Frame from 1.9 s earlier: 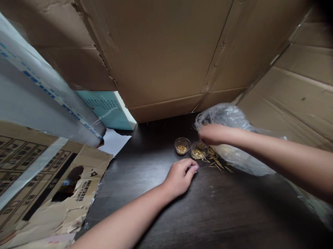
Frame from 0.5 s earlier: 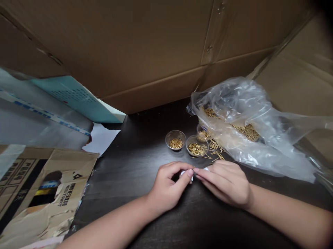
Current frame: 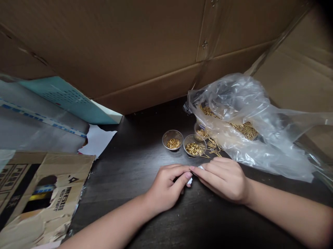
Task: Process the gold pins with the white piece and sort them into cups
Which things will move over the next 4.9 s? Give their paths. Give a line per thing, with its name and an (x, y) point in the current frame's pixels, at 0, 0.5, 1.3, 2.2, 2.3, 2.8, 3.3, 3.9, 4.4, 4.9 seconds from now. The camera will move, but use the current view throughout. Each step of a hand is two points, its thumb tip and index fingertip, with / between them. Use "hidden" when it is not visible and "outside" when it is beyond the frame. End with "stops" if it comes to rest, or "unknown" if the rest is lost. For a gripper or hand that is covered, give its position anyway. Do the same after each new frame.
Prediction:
small white paper scrap: (189, 181) (186, 176) (188, 176) hidden hidden hidden hidden hidden (185, 179) (189, 174)
small white paper scrap: (201, 167) (198, 163) (194, 169) (193, 172) (194, 173) (201, 187) (202, 190) (207, 176) (215, 177) (214, 175)
long gold pin: hidden hidden hidden hidden hidden (196, 186) (197, 189) (202, 175) (210, 175) (207, 172)
short gold pin piece: hidden hidden hidden hidden hidden hidden hidden (201, 137) (202, 153) (204, 171)
left hand: (192, 173)/(198, 178) (189, 168)/(191, 173) (189, 172)/(194, 173) (188, 175)/(191, 174) (188, 177)/(192, 174) (189, 146)/(194, 146) (192, 147)/(195, 152) (199, 146)/(197, 148) (206, 170)/(200, 178) (201, 168)/(203, 174)
right hand: (201, 177)/(191, 169) (202, 171)/(188, 164) (196, 169)/(192, 170) (196, 173)/(192, 174) (197, 175)/(193, 176) (205, 187)/(199, 188) (207, 191)/(200, 190) (210, 175)/(202, 176) (212, 175)/(207, 173) (209, 173)/(205, 173)

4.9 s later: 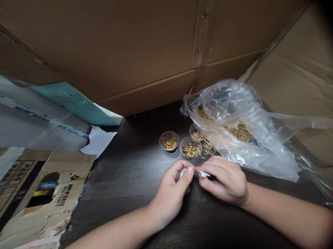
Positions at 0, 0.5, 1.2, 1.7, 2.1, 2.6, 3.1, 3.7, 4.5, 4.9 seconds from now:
small white paper scrap: (182, 174) (185, 175) (190, 176) (189, 176) (188, 176) (184, 173) (182, 172) (182, 174) (183, 176) (183, 177)
small white paper scrap: (204, 174) (201, 171) (200, 172) (200, 172) (199, 174) (199, 169) (193, 172) (194, 174) (190, 178) (192, 176)
long gold pin: (199, 172) (195, 170) (193, 171) (194, 172) (193, 173) (194, 170) (190, 172) (190, 173) (188, 176) (188, 177)
short gold pin piece: (196, 170) (194, 171) (191, 173) (191, 173) (191, 174) (189, 172) (187, 172) (187, 173) (185, 176) (186, 176)
left hand: (193, 167)/(195, 174) (192, 176)/(191, 170) (194, 176)/(193, 178) (194, 177)/(191, 178) (193, 177)/(192, 179) (188, 174)/(189, 176) (185, 173)/(188, 175) (185, 175)/(187, 176) (183, 177)/(185, 179) (184, 179)/(187, 180)
right hand: (200, 172)/(196, 172) (196, 171)/(195, 174) (195, 172)/(193, 175) (194, 173)/(194, 177) (194, 174)/(192, 178) (196, 172)/(192, 174) (193, 174)/(189, 178) (192, 174)/(192, 181) (193, 179)/(195, 184) (189, 179)/(195, 187)

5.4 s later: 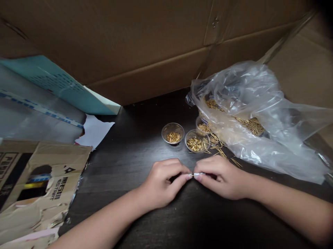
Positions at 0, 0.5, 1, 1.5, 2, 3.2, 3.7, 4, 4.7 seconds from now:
small white paper scrap: (188, 175) (188, 174) (189, 174) (189, 174) (189, 175) (188, 171) (161, 157) hidden hidden
left hand: (191, 176)/(193, 178) (194, 173)/(193, 178) (198, 176)/(192, 178) (195, 174)/(193, 177) (191, 176)/(194, 179) (188, 175)/(191, 171) (166, 159)/(170, 156) (168, 127)/(179, 134) (172, 138)/(174, 142)
right hand: (196, 177)/(203, 185) (198, 178)/(200, 184) (198, 172)/(207, 181) (195, 173)/(204, 182) (199, 177)/(203, 185) (195, 173)/(202, 183) (193, 171)/(203, 181) (191, 168)/(203, 178) (192, 170)/(201, 178)

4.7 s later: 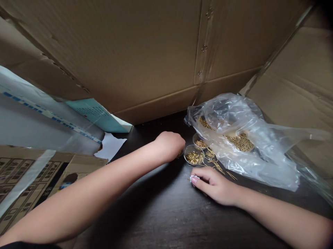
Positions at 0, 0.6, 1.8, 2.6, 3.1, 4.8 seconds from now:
small white paper scrap: hidden hidden (178, 183) (188, 179) (188, 179) hidden
small white paper scrap: (194, 178) (193, 181) (201, 181) (202, 179) (201, 180) (199, 176)
long gold pin: hidden (189, 184) (196, 180) (196, 178) (195, 179) (194, 176)
short gold pin piece: hidden (183, 153) (192, 180) (193, 178) (193, 178) hidden
left hand: (174, 152)/(176, 155) (180, 154)/(181, 157) (189, 181)/(192, 180) (190, 176)/(188, 180) (189, 176)/(188, 179) unknown
right hand: (190, 178)/(199, 187) (190, 183)/(192, 188) (197, 181)/(195, 182) (198, 180)/(195, 181) (197, 180)/(195, 182) (197, 176)/(193, 177)

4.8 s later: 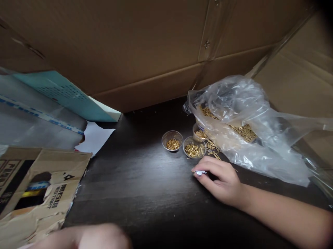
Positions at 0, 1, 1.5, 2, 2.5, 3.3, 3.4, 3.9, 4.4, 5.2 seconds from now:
small white paper scrap: hidden hidden hidden (164, 186) (188, 178) (191, 179) (193, 180) (192, 179) (183, 178) (186, 183)
long gold pin: (195, 172) (194, 172) (194, 172) (199, 171) (196, 177) (197, 175) (197, 175) (195, 175) (196, 175) (193, 180)
short gold pin piece: hidden hidden hidden hidden hidden (194, 175) (195, 176) (191, 175) (187, 175) (190, 180)
right hand: (199, 173)/(194, 174) (197, 173)/(193, 175) (197, 173)/(193, 175) (200, 172)/(197, 173) (199, 178)/(195, 178) (199, 177)/(196, 179) (198, 177)/(195, 180) (197, 176)/(193, 180) (200, 174)/(203, 183) (196, 179)/(204, 187)

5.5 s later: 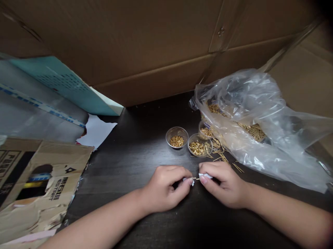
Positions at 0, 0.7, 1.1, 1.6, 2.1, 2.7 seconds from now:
small white paper scrap: (204, 176) (204, 176) (202, 178) stops
left hand: (191, 181)/(194, 184) (191, 183)/(193, 185) (190, 184)/(195, 185) (188, 187)/(193, 183) (189, 183)/(194, 187) (188, 183)/(195, 183)
right hand: (201, 178)/(208, 186) (200, 178)/(208, 186) (200, 180)/(206, 188) (197, 176)/(205, 186) (199, 181)/(203, 190) (198, 179)/(201, 188)

